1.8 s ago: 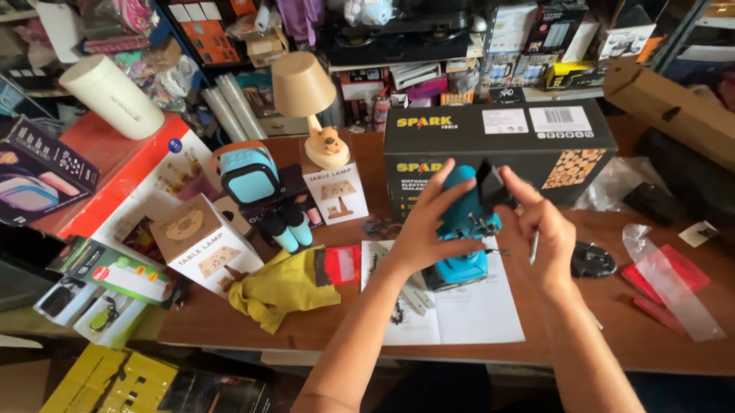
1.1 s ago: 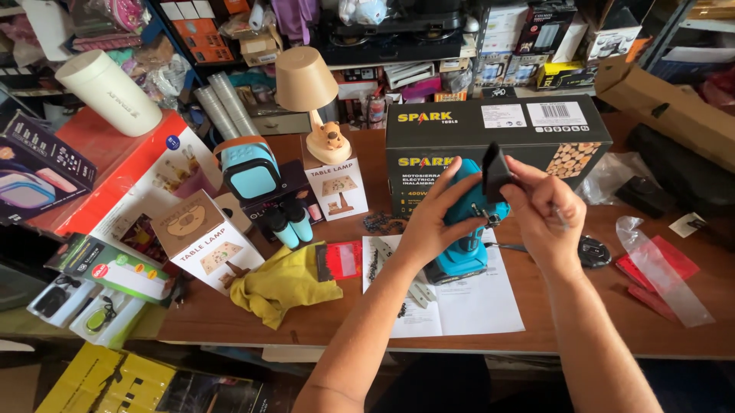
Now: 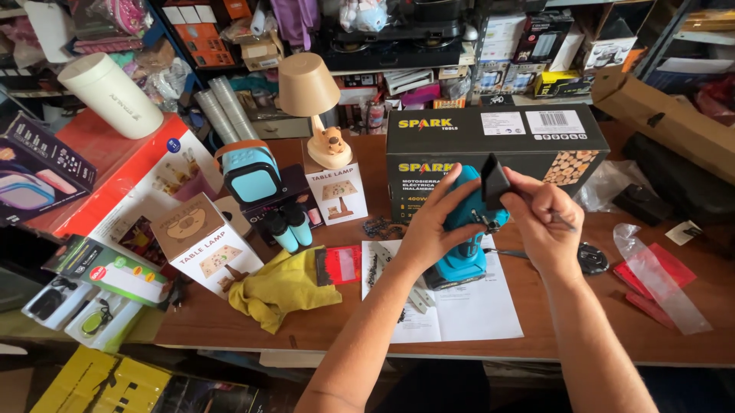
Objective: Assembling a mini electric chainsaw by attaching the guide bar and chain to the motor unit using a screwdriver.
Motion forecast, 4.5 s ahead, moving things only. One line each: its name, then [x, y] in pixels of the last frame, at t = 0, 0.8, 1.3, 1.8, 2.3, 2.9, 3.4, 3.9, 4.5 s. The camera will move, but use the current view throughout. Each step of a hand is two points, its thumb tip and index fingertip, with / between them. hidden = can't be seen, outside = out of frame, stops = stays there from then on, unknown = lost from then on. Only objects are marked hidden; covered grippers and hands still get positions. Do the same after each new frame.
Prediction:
teal mini chainsaw motor unit: [465, 227] [472, 221] [472, 222] [485, 220] [505, 223] [485, 211] [491, 210] [494, 210] [498, 213]
thin metal screwdriver: [559, 219] [618, 207] [616, 213] [583, 214] [545, 288] [531, 241] [512, 212] [546, 248] [556, 247]
left hand: [483, 228]/[477, 182] [488, 231]/[482, 183] [489, 230]/[482, 183] [483, 230]/[461, 195] [481, 193]/[488, 185] [431, 175]/[440, 169] [460, 181]/[449, 160] [458, 186]/[447, 166] [460, 186]/[450, 168]
right hand: [503, 197]/[544, 227] [546, 189]/[571, 214] [537, 190]/[569, 219] [530, 209]/[560, 226] [517, 238]/[541, 257] [560, 254]/[553, 253] [529, 221]/[532, 219] [577, 257]/[568, 262] [561, 252]/[570, 248]

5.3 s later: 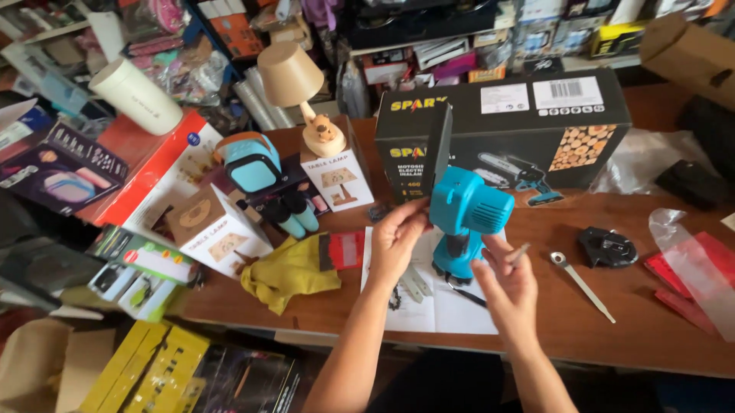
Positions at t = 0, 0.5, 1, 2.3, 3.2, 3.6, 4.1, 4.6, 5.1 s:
teal mini chainsaw motor unit: [465, 216] [464, 208] [453, 211] [450, 218] [462, 226] [460, 225] [462, 233] [467, 235] [458, 230]
thin metal screwdriver: [516, 254] [475, 232] hidden hidden hidden hidden hidden hidden hidden
left hand: [424, 218]/[428, 201] [423, 211]/[427, 190] [439, 235]/[437, 222] [474, 257]/[456, 249] [471, 262]/[446, 265] [471, 266]/[440, 270] [415, 263]/[410, 255] [428, 270]/[419, 254] [456, 274]/[435, 251]
right hand: [478, 265]/[492, 242] [442, 243]/[464, 246] [459, 252]/[465, 242] [450, 261]/[471, 254] [463, 266]/[476, 264] [455, 266]/[475, 267] [447, 270]/[472, 262] [468, 267]/[486, 262] [448, 264]/[462, 255]

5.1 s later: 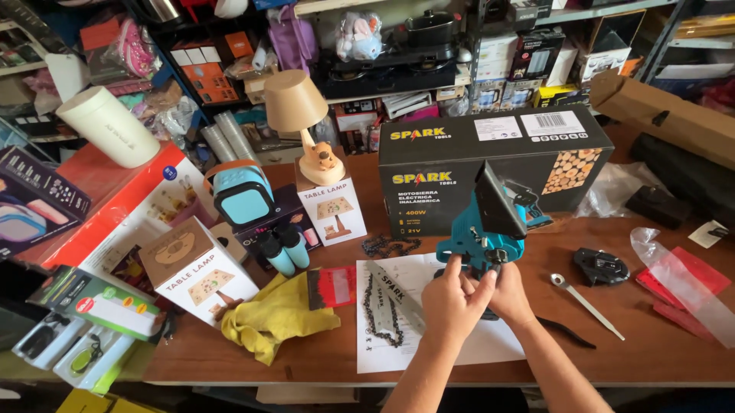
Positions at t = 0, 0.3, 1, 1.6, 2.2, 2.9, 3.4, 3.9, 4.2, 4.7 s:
teal mini chainsaw motor unit: [482, 235] [479, 240] [476, 253] stops
silver SPARK guide bar: [396, 294] [396, 294] [396, 294] [396, 294] [396, 294] [393, 286] [386, 278] [386, 280] [384, 273] [372, 233]
left hand: [492, 275]/[462, 257] [501, 273]/[457, 261] [389, 286]/[389, 278] [390, 279]/[360, 260] [391, 288]/[364, 260] [377, 282]/[370, 259] [377, 275]/[372, 258] [373, 275]/[371, 257] [369, 270]/[360, 243] [390, 252]/[390, 244]
right hand: [470, 274]/[482, 264] [471, 277]/[489, 257] [532, 276]/[538, 279] [513, 288]/[529, 293] [515, 286]/[524, 289] [408, 333]/[411, 310] [417, 322]/[406, 290] [408, 314]/[412, 300] [411, 312]/[408, 286] [514, 250]/[506, 230]

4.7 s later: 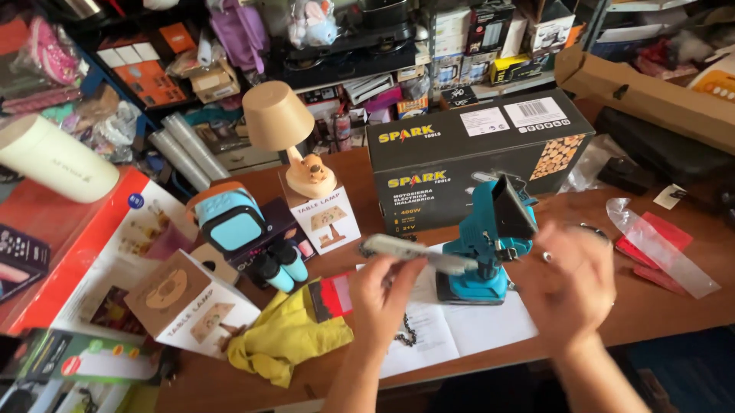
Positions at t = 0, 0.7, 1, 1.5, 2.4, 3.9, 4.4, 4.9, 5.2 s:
silver SPARK guide bar: [418, 254] [451, 213] [459, 207] [468, 216] [475, 212] [465, 213] [465, 213] [463, 213] [462, 206]
left hand: [424, 264]/[422, 255] [456, 234]/[445, 240] [464, 226]/[452, 231] [472, 231]/[467, 224] [479, 235]/[474, 215] [473, 232]/[462, 217] [483, 243]/[463, 214] [487, 248]/[470, 207] [488, 247]/[472, 206]
right hand: [550, 246]/[548, 230] [559, 218]/[555, 193] [562, 218]/[557, 192] [560, 219]/[555, 197] [515, 236]/[516, 201] stops

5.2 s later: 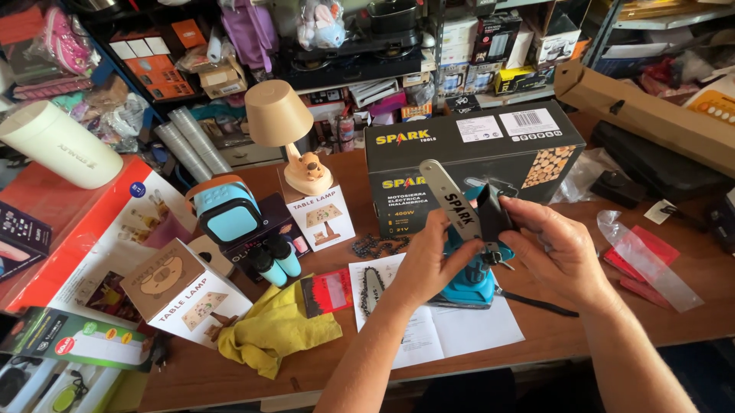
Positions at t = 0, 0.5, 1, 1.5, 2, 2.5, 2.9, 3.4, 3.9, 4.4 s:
left hand: [477, 245]/[464, 205] [480, 244]/[459, 217] [478, 247]/[459, 218] [476, 255]/[461, 212] [479, 253]/[458, 218] [482, 252]/[458, 221] [487, 245]/[457, 220] [484, 235]/[462, 211] [483, 229]/[477, 219] [481, 231]/[475, 216]
right hand: [507, 238]/[505, 203] [494, 260]/[511, 197] [480, 253]/[483, 200] [486, 253]/[487, 205] [487, 253]/[481, 207] [490, 254]/[484, 209] [497, 247]/[488, 203] [484, 235]/[480, 194] [488, 238]/[482, 195] [489, 241]/[483, 198]

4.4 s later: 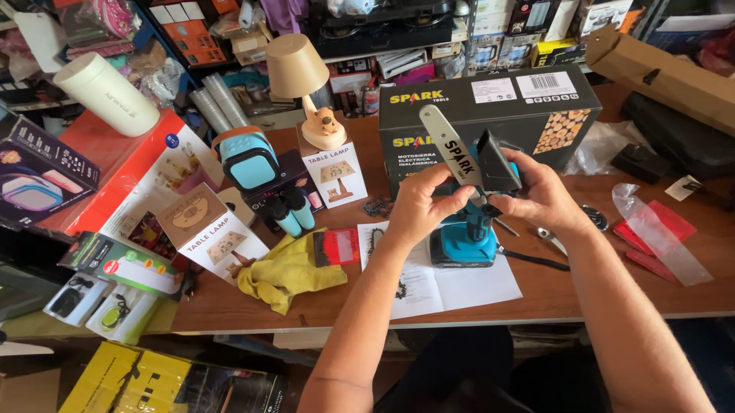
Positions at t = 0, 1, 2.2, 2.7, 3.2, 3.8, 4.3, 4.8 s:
teal mini chainsaw motor unit: [472, 211] [473, 215] [476, 215] [495, 222] stops
silver SPARK guide bar: [454, 153] [454, 156] [458, 159] [463, 160] [493, 164] stops
left hand: [475, 190]/[471, 174] [483, 197]/[478, 188] [485, 211]/[477, 184] [478, 195]/[473, 183] [471, 203]/[466, 171] [368, 252]/[376, 241] [380, 260]/[379, 246] [403, 266]/[388, 230]
right hand: [486, 204]/[485, 160] [491, 199]/[488, 158] [495, 213]/[492, 163] [524, 206]/[523, 134] [564, 186]/[582, 116] [468, 309]/[463, 292] [399, 304]/[401, 280] [400, 305]/[401, 286]

